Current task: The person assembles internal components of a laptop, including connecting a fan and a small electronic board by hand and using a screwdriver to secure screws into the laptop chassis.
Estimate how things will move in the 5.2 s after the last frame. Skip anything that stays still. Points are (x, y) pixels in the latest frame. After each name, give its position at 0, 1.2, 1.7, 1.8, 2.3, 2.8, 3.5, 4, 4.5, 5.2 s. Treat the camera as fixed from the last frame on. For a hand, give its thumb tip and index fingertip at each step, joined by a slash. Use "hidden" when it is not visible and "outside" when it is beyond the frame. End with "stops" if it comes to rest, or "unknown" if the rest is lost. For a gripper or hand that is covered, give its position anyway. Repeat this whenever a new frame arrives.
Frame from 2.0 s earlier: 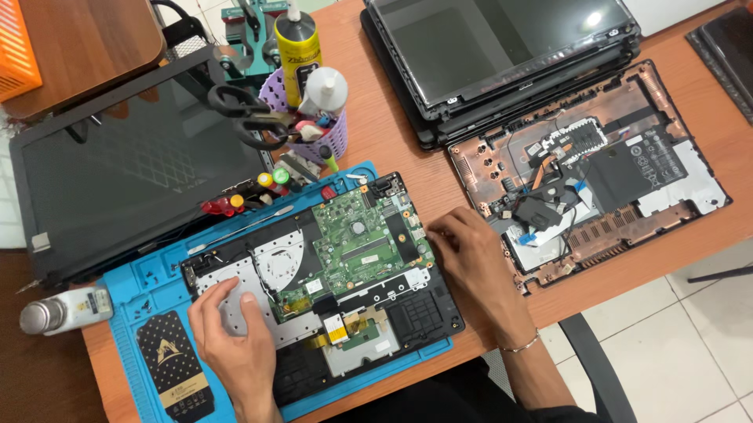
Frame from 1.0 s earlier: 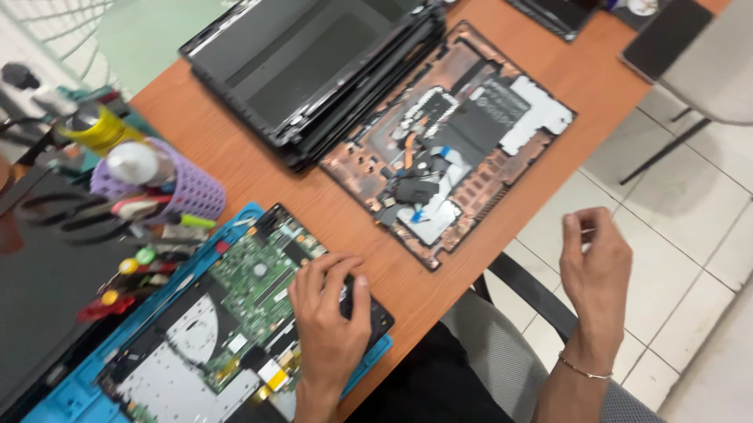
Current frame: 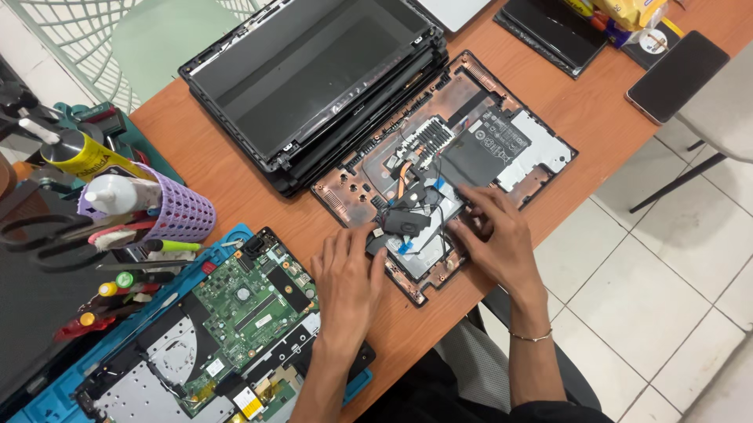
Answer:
black plastic speaker module: (405, 221) (405, 221) (405, 221) (405, 221) (405, 221) (406, 224) (402, 224) (411, 219) (409, 215) (422, 205)
thin black cable with white connectors: (379, 226) (372, 225) (349, 234) (347, 236) (344, 233) (333, 226) (333, 232) (339, 227) (320, 234) (320, 234)
left hand: (382, 252)/(369, 227) (368, 249)/(360, 239) (329, 264)/(322, 252) (319, 265)/(311, 253) (313, 268)/(303, 265) (301, 267)/(290, 255) (304, 273)/(294, 261) (367, 269)/(354, 249) (362, 275)/(361, 242) (374, 261)/(357, 242)
right hand: (451, 224)/(461, 188) (439, 228)/(440, 212) (400, 270)/(397, 241) (387, 275)/(385, 247) (377, 271)/(371, 239) (409, 242)/(416, 206) (403, 242)/(402, 213) (415, 238)/(412, 210) (417, 236)/(417, 207) (430, 224)/(431, 197)

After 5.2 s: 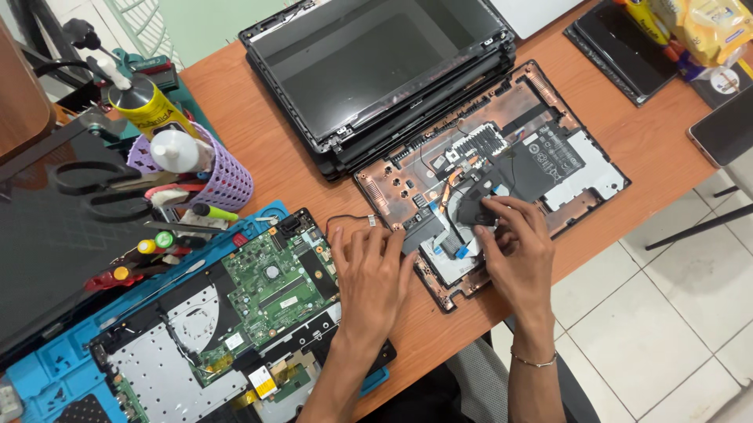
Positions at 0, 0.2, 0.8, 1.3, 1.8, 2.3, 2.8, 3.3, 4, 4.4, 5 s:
copper heat pipe heatsink with black fins: (445, 194) (445, 194) (422, 202) (406, 203) (370, 250) (320, 281) (271, 297) (255, 294) (263, 295) (263, 294) (248, 294)
black plastic speaker module: (474, 208) (479, 207) (488, 202) (489, 201) (488, 191) stops
left hand: (413, 255)/(400, 232) (409, 251)/(397, 232) (378, 258)/(369, 236) (362, 259)/(353, 240) (319, 305)/(312, 283) (270, 346)/(261, 327) (225, 364)/(211, 346) (210, 361)/(196, 344) (219, 361)/(206, 345) (220, 361)/(206, 345) (174, 352)/(180, 346)
right hand: (476, 229)/(484, 201) (482, 228)/(491, 200) (486, 220)/(496, 195) (481, 216)/(487, 192) (417, 247)/(420, 189) (373, 263)/(359, 221) (321, 278)/(306, 238) (300, 267)/(287, 246) (305, 262)/(291, 243) (306, 261)/(293, 243) (299, 253)/(304, 248)

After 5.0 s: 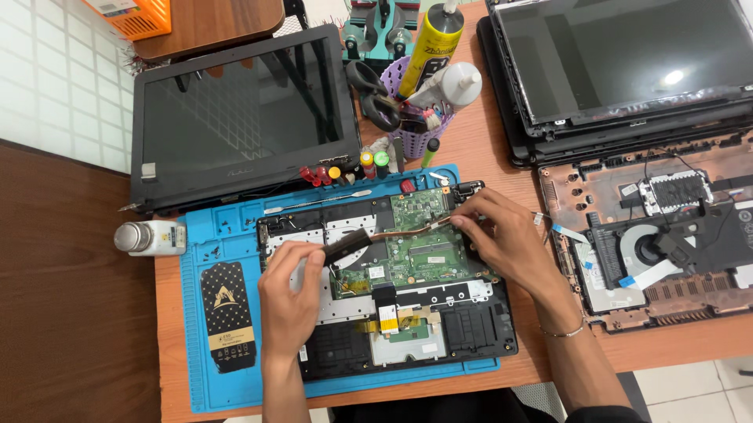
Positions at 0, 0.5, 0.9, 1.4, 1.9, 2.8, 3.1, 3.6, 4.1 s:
copper heat pipe heatsink with black fins: (392, 234) (391, 221) (396, 222) (390, 221) stops
left hand: (320, 252)/(322, 249) (345, 238)/(332, 213) (346, 231)/(336, 210) (345, 228)/(332, 207) stops
right hand: (455, 219)/(458, 217) (454, 223)/(457, 220) (452, 239)/(451, 219) (453, 239)/(453, 221) (452, 240)/(452, 222) (450, 238)/(452, 222) (451, 236)/(454, 222) (453, 236)/(454, 222) (459, 229)/(452, 221)

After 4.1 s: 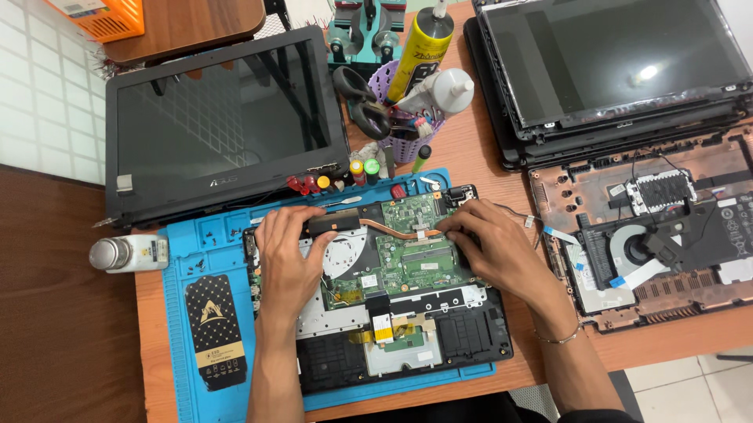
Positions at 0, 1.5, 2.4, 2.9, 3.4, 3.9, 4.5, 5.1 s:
left hand: (336, 233)/(321, 213) (337, 236)/(326, 213) (330, 234)/(324, 218) (297, 230)/(307, 227) (297, 235)/(309, 229) (301, 234)/(308, 231) (307, 232)/(308, 228) (308, 231)/(308, 228)

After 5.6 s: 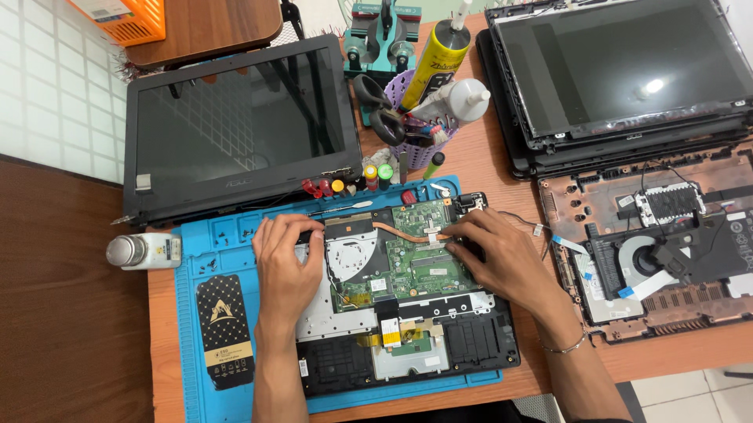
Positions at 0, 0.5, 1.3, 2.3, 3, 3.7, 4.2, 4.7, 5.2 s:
copper heat pipe heatsink with black fins: (393, 230) (392, 231) (392, 231) (393, 231) (394, 234) (397, 232) (399, 234) (410, 239) hidden
left hand: (318, 233)/(319, 231) (336, 241)/(333, 224) (341, 240)/(346, 223) (341, 240)/(344, 221) (346, 242)/(343, 229) (374, 259)/(369, 266) (395, 260)/(387, 265) (414, 246)/(410, 232) (438, 197)/(428, 169)
right hand: (450, 249)/(448, 233) (450, 249)/(446, 234) (451, 248)/(443, 236) (450, 249)/(445, 235) (454, 249)/(451, 239) (465, 238)/(470, 235) (464, 245)/(466, 237) (472, 242)/(475, 233) (477, 232)/(476, 219)

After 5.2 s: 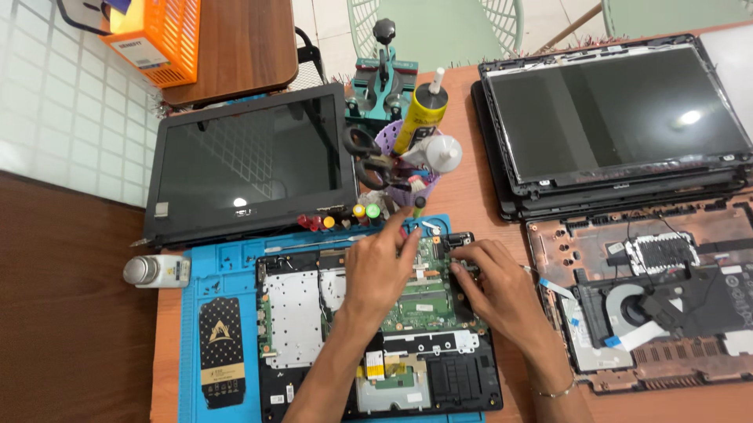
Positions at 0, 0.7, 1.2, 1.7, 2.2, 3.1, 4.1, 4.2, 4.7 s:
lime green screwdriver with black cap: (418, 210) (416, 220) (416, 224) (350, 277) (264, 337) (178, 295) (184, 300) (183, 307) (224, 322)
left hand: (419, 232)/(410, 205) (425, 217)/(418, 215) (427, 224)/(417, 214) (367, 276)/(368, 266) (267, 339)/(262, 328) (166, 298)/(170, 289) (165, 302)/(177, 297) (161, 309)/(175, 303) (205, 321)/(217, 317)
right hand: (456, 267)/(455, 255) (461, 266)/(462, 252) (460, 267)/(460, 254) (427, 277)/(426, 264) (367, 305)/(365, 288) (291, 300)/(293, 284) (295, 298)/(294, 283) (292, 301)/(293, 284) (293, 322)/(292, 310)

